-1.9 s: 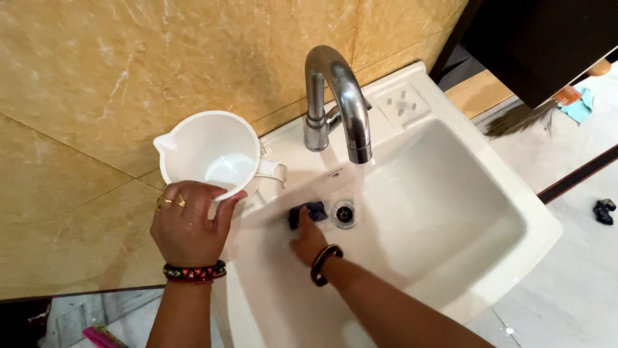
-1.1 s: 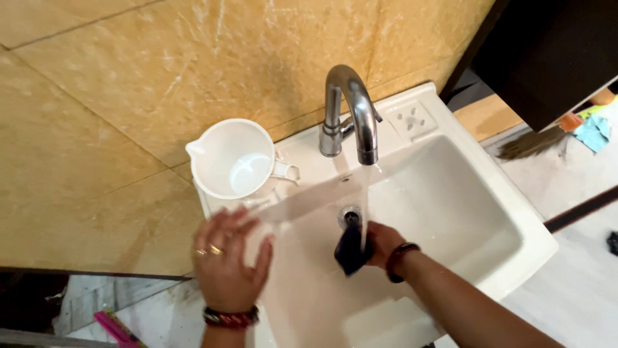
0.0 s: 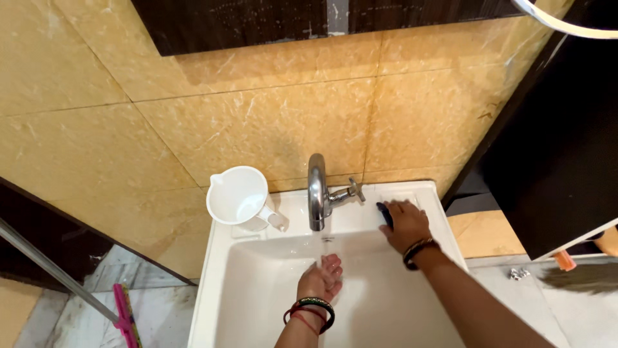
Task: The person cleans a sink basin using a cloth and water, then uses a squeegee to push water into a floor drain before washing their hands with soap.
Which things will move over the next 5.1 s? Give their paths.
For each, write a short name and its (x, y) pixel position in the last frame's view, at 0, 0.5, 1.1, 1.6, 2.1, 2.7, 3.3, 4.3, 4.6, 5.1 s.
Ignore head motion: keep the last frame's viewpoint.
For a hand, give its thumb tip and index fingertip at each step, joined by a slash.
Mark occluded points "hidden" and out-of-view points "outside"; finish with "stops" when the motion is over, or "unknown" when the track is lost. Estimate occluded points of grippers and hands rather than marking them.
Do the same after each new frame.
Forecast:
dark blue cloth: (384, 214) (398, 212) stops
left hand: (325, 259)/(336, 257) (290, 264)/(306, 254) (276, 270)/(296, 274) (338, 161)/(339, 148) (272, 283)/(292, 282) (321, 257)/(333, 253) (300, 277)/(319, 274) (211, 331)/(214, 312) (212, 328)/(196, 307) (218, 330)/(200, 308)
right hand: (383, 222)/(386, 200) (333, 241)/(326, 248) (335, 249)/(327, 260) (371, 156)/(362, 159) (324, 264)/(323, 262) (359, 257)/(357, 252) (362, 258)/(351, 263) (280, 311)/(291, 284) outside/(296, 318) outside/(246, 343)

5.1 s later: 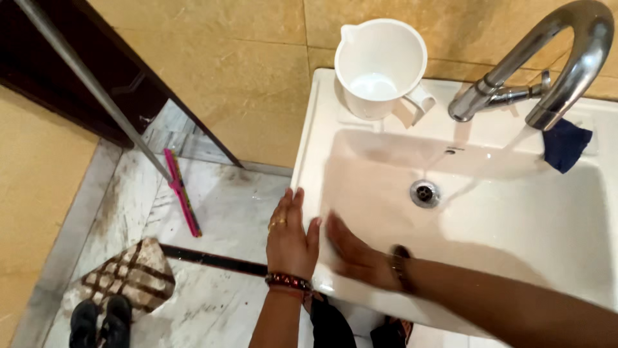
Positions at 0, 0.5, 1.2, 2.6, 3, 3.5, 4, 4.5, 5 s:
chrome tap handle: (545, 87) (545, 87) (545, 87) (545, 87) (545, 87) (545, 87) (545, 87) (556, 86) (525, 87)
left hand: (316, 218)/(298, 191) (315, 215)/(296, 185) (342, 221)/(349, 202) (325, 234)/(338, 217) (327, 229)/(341, 206) (332, 232)/(351, 213) (428, 183)/(430, 181) (476, 139)/(445, 131) (468, 173)/(450, 161)
right hand: (334, 265)/(326, 235) (330, 229)/(338, 182) (526, 342)/(519, 287) (387, 268)/(363, 238) (319, 208)/(328, 173) (509, 291)/(498, 259) (463, 130)/(442, 134) (543, 109)/(551, 66) (528, 67)/(514, 88)

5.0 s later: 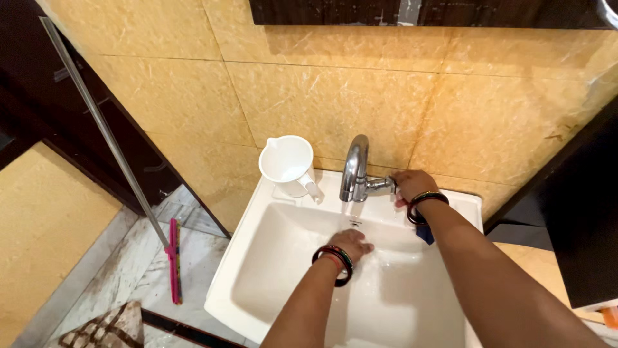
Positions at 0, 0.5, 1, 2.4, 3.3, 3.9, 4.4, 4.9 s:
dark blue cloth: (424, 231) (424, 231) (424, 231) (95, 291) (59, 188) (109, 129) (197, 122) (147, 113)
pink floor squeegee with metal handle: (172, 251) (172, 251) (172, 251) (172, 251) (172, 251) (172, 251) (172, 251) (150, 245)
left hand: (373, 246)/(365, 236) (363, 220)/(364, 221) (390, 280)/(391, 267) (84, 312)/(84, 310) (63, 193)/(68, 198) (115, 134)/(120, 142) (147, 145)/(155, 150) (154, 167)/(163, 168)
right hand: (394, 172)/(390, 185) (396, 167)/(396, 179) (411, 250)/(415, 236) (77, 287)/(90, 276) (56, 193)/(49, 181) (111, 135)/(120, 136) (188, 126)/(200, 131) (120, 128)/(135, 124)

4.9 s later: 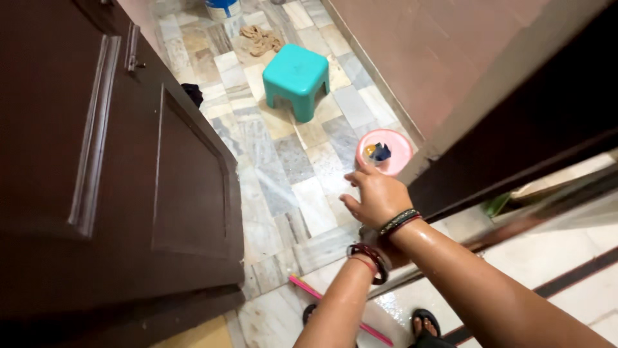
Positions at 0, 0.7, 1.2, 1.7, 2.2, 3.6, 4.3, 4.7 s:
pink floor squeegee with metal handle: (338, 309) (336, 271) (299, 335) (300, 347) (392, 318) (438, 325) (529, 323) outside
left hand: (399, 216)/(413, 209) (452, 238)/(436, 247) (413, 315)/(397, 314) (423, 324)/(416, 321) (544, 307)/(533, 296) outside/(610, 288) outside outside
right hand: (346, 199)/(351, 180) (599, 279)/outside outside outside outside outside outside outside

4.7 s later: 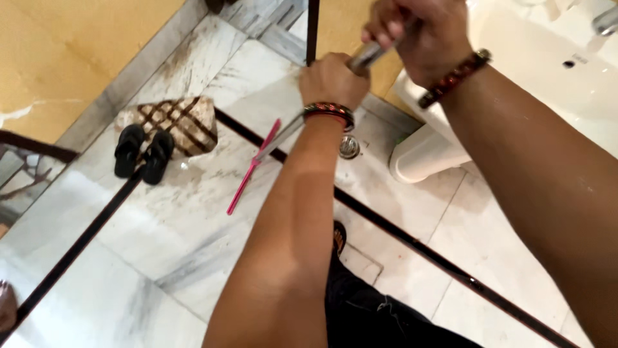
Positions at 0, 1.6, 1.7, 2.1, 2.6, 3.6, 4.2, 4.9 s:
pink floor squeegee with metal handle: (256, 161) (282, 80) (243, 92) (140, 188) (234, 170) (155, 194) (88, 171) (169, 170)
left hand: (361, 65)/(351, 75) (288, 85)/(278, 88) (252, 98)/(242, 101) (181, 153)/(171, 155) (308, 88)/(304, 94) (264, 143)/(258, 150) (227, 128)/(222, 139) (317, 122)/(306, 123)

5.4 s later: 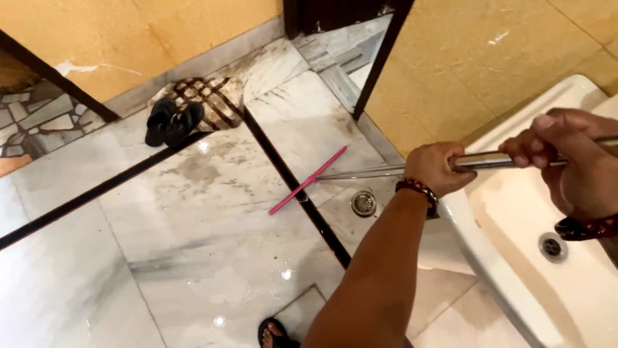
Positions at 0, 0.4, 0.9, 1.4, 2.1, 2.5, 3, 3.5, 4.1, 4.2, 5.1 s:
pink floor squeegee with metal handle: (312, 179) (293, 192) (114, 306) (211, 281) (299, 263) outside outside outside (266, 300) (266, 304) outside
left hand: (472, 176)/(457, 166) (404, 156)/(399, 151) (213, 247)/(205, 249) (310, 205)/(305, 205) (407, 167)/(398, 164) (229, 270)/(224, 268) outside (227, 269)/(224, 266) (337, 176)/(330, 174) (327, 179)/(318, 174) (72, 253)/(68, 252)
right hand: (545, 122)/(544, 154) (433, 109)/(443, 134) (202, 261)/(219, 257) (335, 201)/(345, 206) (421, 97)/(437, 110) (273, 252)/(287, 256) outside (233, 275)/(264, 263) (350, 132)/(369, 136) (328, 136)/(351, 142) (40, 262)/(76, 250)

